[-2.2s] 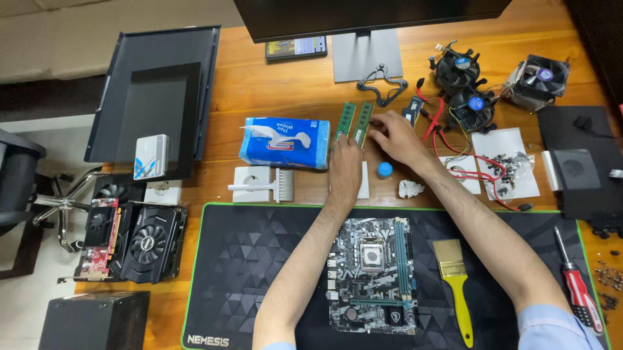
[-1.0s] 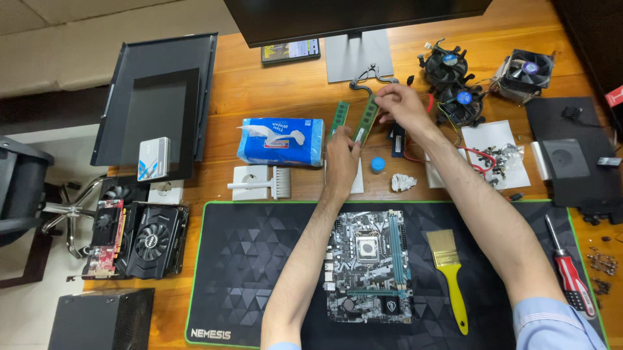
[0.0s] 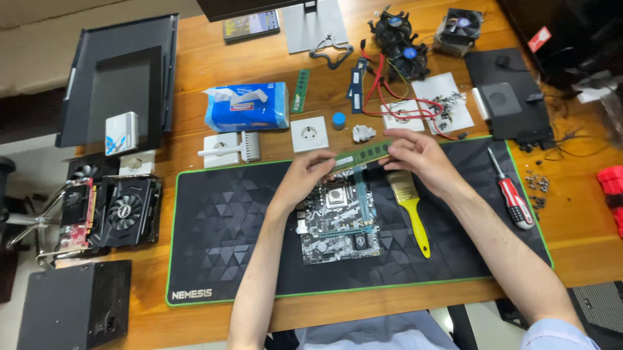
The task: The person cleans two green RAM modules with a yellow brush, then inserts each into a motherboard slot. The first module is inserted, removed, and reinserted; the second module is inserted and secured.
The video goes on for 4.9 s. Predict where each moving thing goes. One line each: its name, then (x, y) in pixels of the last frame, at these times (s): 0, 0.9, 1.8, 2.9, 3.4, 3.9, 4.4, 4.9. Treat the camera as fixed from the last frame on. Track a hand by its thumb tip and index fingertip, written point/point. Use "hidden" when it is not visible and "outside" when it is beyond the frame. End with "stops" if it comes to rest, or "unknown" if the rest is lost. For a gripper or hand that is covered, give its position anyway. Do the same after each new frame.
green RAM module: (361, 156) (377, 198) (372, 188) (355, 172) (347, 166) (350, 166) (345, 163) (346, 161)
yellow paintbrush: (410, 206) (410, 206) (412, 209) (424, 191) (414, 156) (371, 170) (391, 136) (378, 148)
left hand: (332, 162)/(337, 156) (356, 207)/(368, 200) (362, 212)/(370, 192) (350, 185)/(356, 170) (343, 176)/(354, 169) (342, 176)/(352, 170) (349, 182)/(354, 165) (341, 175)/(353, 164)
right hand: (388, 151)/(385, 136) (407, 187)/(402, 174) (409, 201)/(427, 207) (436, 199)/(435, 184) (425, 161)/(427, 149) (377, 147)/(372, 148) (398, 121)/(395, 117) (380, 133)/(377, 128)

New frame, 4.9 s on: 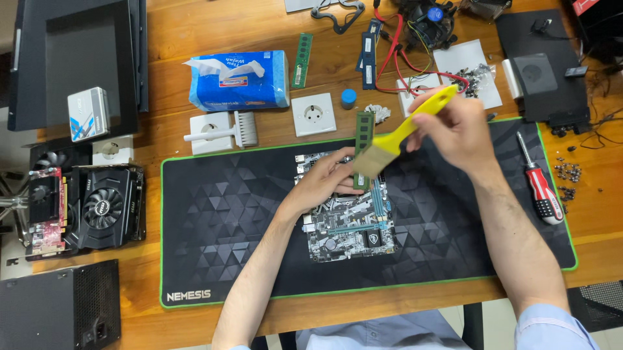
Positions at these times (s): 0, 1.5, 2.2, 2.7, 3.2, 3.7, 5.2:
green RAM module: (363, 151) (364, 170) (360, 155) (360, 153) (362, 154) (364, 167) (337, 144)
yellow paintbrush: (401, 134) (423, 115) (408, 142) (397, 152) (393, 149) (421, 114) (394, 155)
left hand: (356, 167)/(369, 152) (353, 184)/(364, 163) (352, 173)/(360, 154) (350, 172)/(359, 152) (355, 171)/(363, 153) (357, 177)/(361, 158) (324, 140)/(355, 147)
right hand: (410, 119)/(405, 113) (435, 105)/(433, 98) (418, 121)/(417, 115) (403, 140)/(397, 133) (401, 136)/(396, 130) (435, 106)/(431, 97) (410, 143)/(405, 134)

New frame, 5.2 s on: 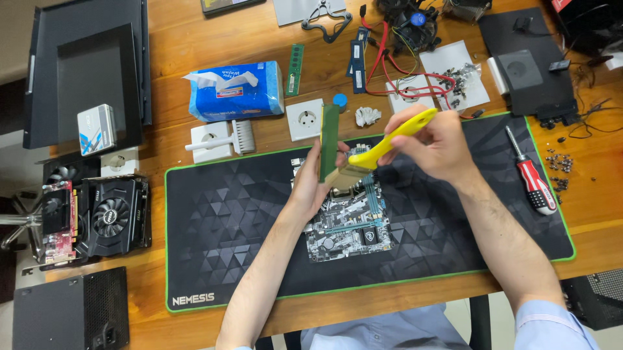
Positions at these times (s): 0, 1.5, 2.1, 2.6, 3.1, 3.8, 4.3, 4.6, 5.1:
green RAM module: (329, 144) (356, 161) (353, 163) (335, 148) (336, 147) (333, 137) (326, 143) (329, 139) (329, 137)
yellow paintbrush: (380, 150) (399, 122) (419, 100) (423, 95) (374, 154) (368, 142) (369, 142) (354, 159) (364, 150)
left hand: (316, 141)/(346, 146) (358, 180)/(378, 161) (354, 178)/(376, 164) (328, 145)/(354, 154) (333, 152)/(340, 144) (302, 135)/(335, 133) (307, 135)/(328, 133) (317, 142)/(335, 134) (308, 138)/(340, 134)
right hand: (393, 137)/(388, 129) (406, 113)/(407, 105) (439, 76)/(438, 79) (452, 70)/(448, 75) (385, 142)/(382, 133) (386, 134)/(384, 123) (380, 136)/(381, 125) (357, 156)/(359, 147) (370, 147)/(371, 135)

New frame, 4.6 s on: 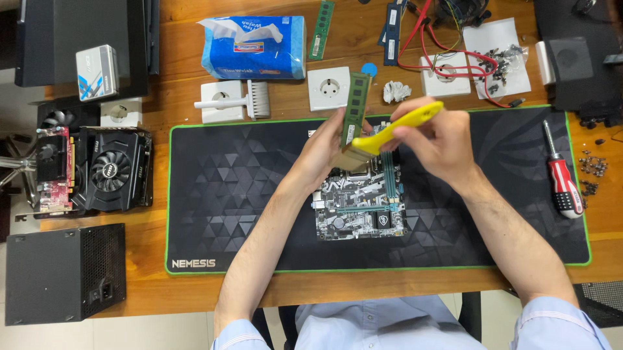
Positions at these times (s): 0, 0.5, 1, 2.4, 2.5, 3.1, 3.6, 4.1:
green RAM module: (354, 112) (356, 109) (365, 125) (356, 125) (349, 119) (351, 122) (354, 123) (359, 133)
yellow paintbrush: (385, 136) (399, 126) (429, 106) (485, 89) (457, 109) (405, 135) (411, 139) (453, 87)
left hand: (341, 113)/(361, 106) (334, 107)/(367, 107) (358, 117)/(382, 120) (353, 120)/(356, 135) (342, 112)/(366, 126) (339, 110)/(370, 128) (344, 113)/(378, 127) (355, 117)/(380, 140)
right hand: (389, 133)/(391, 123) (408, 124)/(408, 111) (439, 109)/(444, 92) (491, 77)/(483, 74) (459, 95)/(454, 90) (399, 134)/(397, 120) (404, 129)/(402, 118) (452, 94)/(458, 80)

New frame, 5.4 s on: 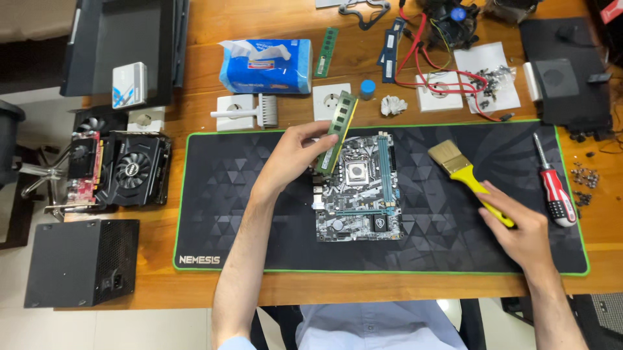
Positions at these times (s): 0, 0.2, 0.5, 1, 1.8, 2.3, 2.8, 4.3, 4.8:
green RAM module: (337, 133) (330, 141) (351, 164) (369, 180) (357, 165) (369, 162) (381, 167) (387, 167) (386, 167)
left hand: (336, 134)/(344, 129) (333, 144)/(341, 136) (351, 167)/(349, 153) (366, 187)/(368, 182) (350, 198)/(356, 181) (364, 168)/(363, 153) (389, 171)/(377, 165) (396, 172)/(388, 172) (396, 172)/(387, 171)
right hand: (482, 209)/(479, 194) (471, 222)/(467, 197) (467, 206)/(460, 190) (394, 149)/(384, 131) (368, 139)/(360, 135) (376, 132)/(367, 129) (379, 134)/(377, 124) (384, 138)/(380, 133) (386, 138)/(380, 133)

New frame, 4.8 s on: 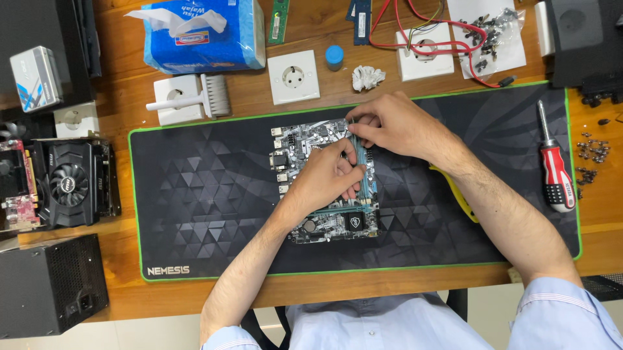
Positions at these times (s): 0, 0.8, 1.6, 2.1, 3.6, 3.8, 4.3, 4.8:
left hand: (367, 171)/(357, 168) (366, 172)/(358, 167) (365, 193)/(352, 192) stops
right hand: (354, 128)/(349, 119) (358, 128)/(353, 124) (355, 127)/(365, 118) (355, 125)/(366, 131) (353, 125)/(362, 134) (352, 124)/(360, 132) (353, 124)/(360, 128) (354, 124)/(362, 123)

